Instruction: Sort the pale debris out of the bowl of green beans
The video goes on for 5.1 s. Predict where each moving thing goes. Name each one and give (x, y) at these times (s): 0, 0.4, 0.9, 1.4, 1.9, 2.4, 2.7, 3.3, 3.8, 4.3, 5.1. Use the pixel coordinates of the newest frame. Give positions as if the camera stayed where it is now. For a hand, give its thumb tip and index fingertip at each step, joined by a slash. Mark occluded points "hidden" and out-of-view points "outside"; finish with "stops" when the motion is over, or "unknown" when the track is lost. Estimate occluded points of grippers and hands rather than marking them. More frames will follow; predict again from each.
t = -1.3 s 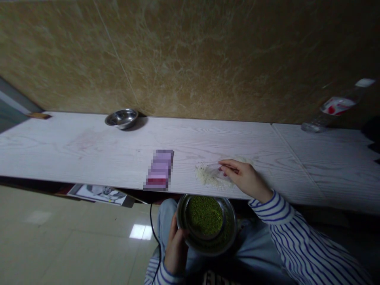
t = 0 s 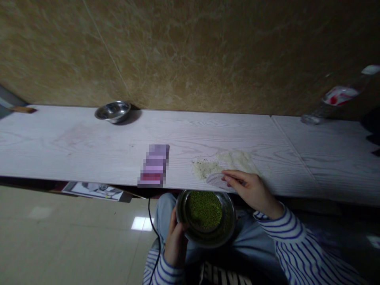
clear plastic scraper: (217, 180) (221, 171) (223, 166) (222, 177) (227, 166) (224, 172) (219, 174) (220, 180) (221, 176) (221, 181) (219, 181)
right hand: (225, 177)/(219, 173) (229, 170)/(222, 165) (231, 165)/(225, 160) (230, 174)/(225, 169) (235, 164)/(230, 158) (232, 170)/(226, 165) (228, 172)/(221, 167) (228, 178)/(222, 174) (230, 175)/(224, 170) (230, 179)/(224, 174) (229, 179)/(223, 174)

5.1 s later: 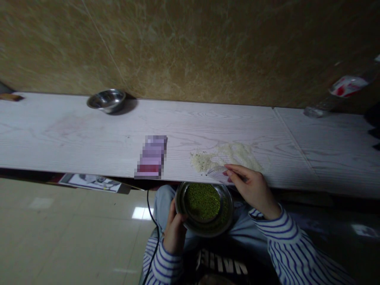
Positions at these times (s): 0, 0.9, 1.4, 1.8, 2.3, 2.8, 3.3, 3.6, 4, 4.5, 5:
clear plastic scraper: (218, 173) (220, 168) (222, 165) (217, 167) (212, 171) (219, 164) (217, 166) (219, 170) (213, 171) (211, 177) (220, 175)
left hand: (185, 211)/(182, 194) (184, 211)/(180, 195) (183, 210)/(180, 195) (183, 210)/(180, 195) (183, 212)/(179, 194) (182, 211)/(179, 194) (182, 211)/(179, 194) (182, 212)/(179, 194) (180, 212)/(177, 195) (179, 215)/(176, 195) (178, 214)/(174, 200)
right hand: (229, 172)/(223, 166) (228, 167)/(223, 161) (229, 164)/(225, 159) (226, 166)/(220, 161) (223, 169)/(216, 165) (227, 162)/(222, 158) (227, 165)/(221, 161) (227, 168)/(221, 164) (223, 169)/(216, 165) (221, 174)/(214, 171) (230, 173)/(225, 167)

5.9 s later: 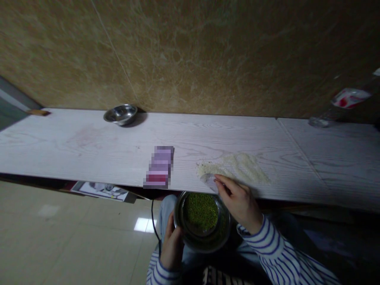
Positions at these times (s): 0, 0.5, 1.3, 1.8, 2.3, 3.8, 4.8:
clear plastic scraper: (210, 181) (227, 174) (229, 170) (225, 172) (226, 172) (221, 183) (216, 183)
right hand: (220, 183)/(212, 176) (235, 174)/(230, 168) (237, 171)/(232, 165) (233, 172)/(228, 167) (233, 173)/(228, 167) (229, 183)/(224, 177) (225, 183)/(218, 177)

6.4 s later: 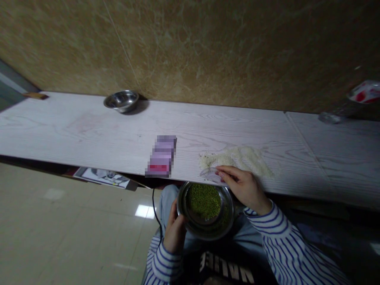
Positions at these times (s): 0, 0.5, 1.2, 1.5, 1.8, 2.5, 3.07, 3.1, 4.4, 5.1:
clear plastic scraper: (210, 175) (207, 175) (212, 176) (207, 175) (223, 171) (223, 168) (222, 168) (222, 169) (220, 176) (214, 176)
right hand: (221, 173)/(214, 169) (217, 174)/(210, 170) (220, 175)/(213, 171) (216, 175)/(208, 169) (232, 171)/(226, 165) (232, 168)/(227, 162) (231, 169)/(225, 163) (232, 168)/(226, 163) (230, 175)/(224, 170) (224, 175)/(217, 171)

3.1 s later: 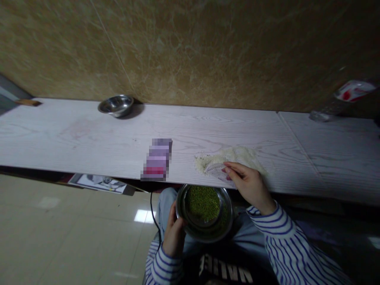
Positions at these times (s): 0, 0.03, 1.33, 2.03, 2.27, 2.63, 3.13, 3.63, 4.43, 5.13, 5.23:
clear plastic scraper: (217, 169) (217, 169) (215, 177) (210, 178) (211, 171) (214, 175) (212, 176) (216, 174) (209, 173) (216, 163) (216, 164)
right hand: (226, 169)/(221, 164) (227, 169)/(221, 164) (225, 176)/(220, 171) (219, 176)/(212, 172) (220, 171)/(213, 166) (223, 174)/(217, 169) (223, 174)/(216, 169) (225, 173)/(219, 168) (217, 173)/(211, 167) (225, 162)/(221, 158) (224, 163)/(220, 159)

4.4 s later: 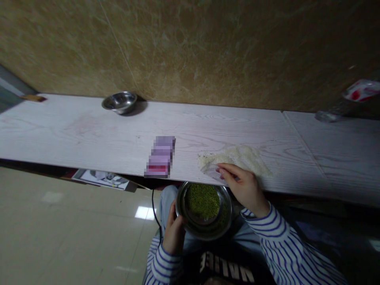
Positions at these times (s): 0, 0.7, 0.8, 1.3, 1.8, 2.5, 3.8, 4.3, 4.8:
clear plastic scraper: (212, 171) (219, 162) (219, 163) (220, 168) (217, 175) (222, 173) (216, 172) stops
right hand: (220, 171)/(214, 166) (229, 161)/(224, 156) (228, 162)/(223, 157) (228, 167)/(224, 163) (227, 174)/(222, 169) (230, 172)/(225, 167) (225, 171)/(219, 166) stops

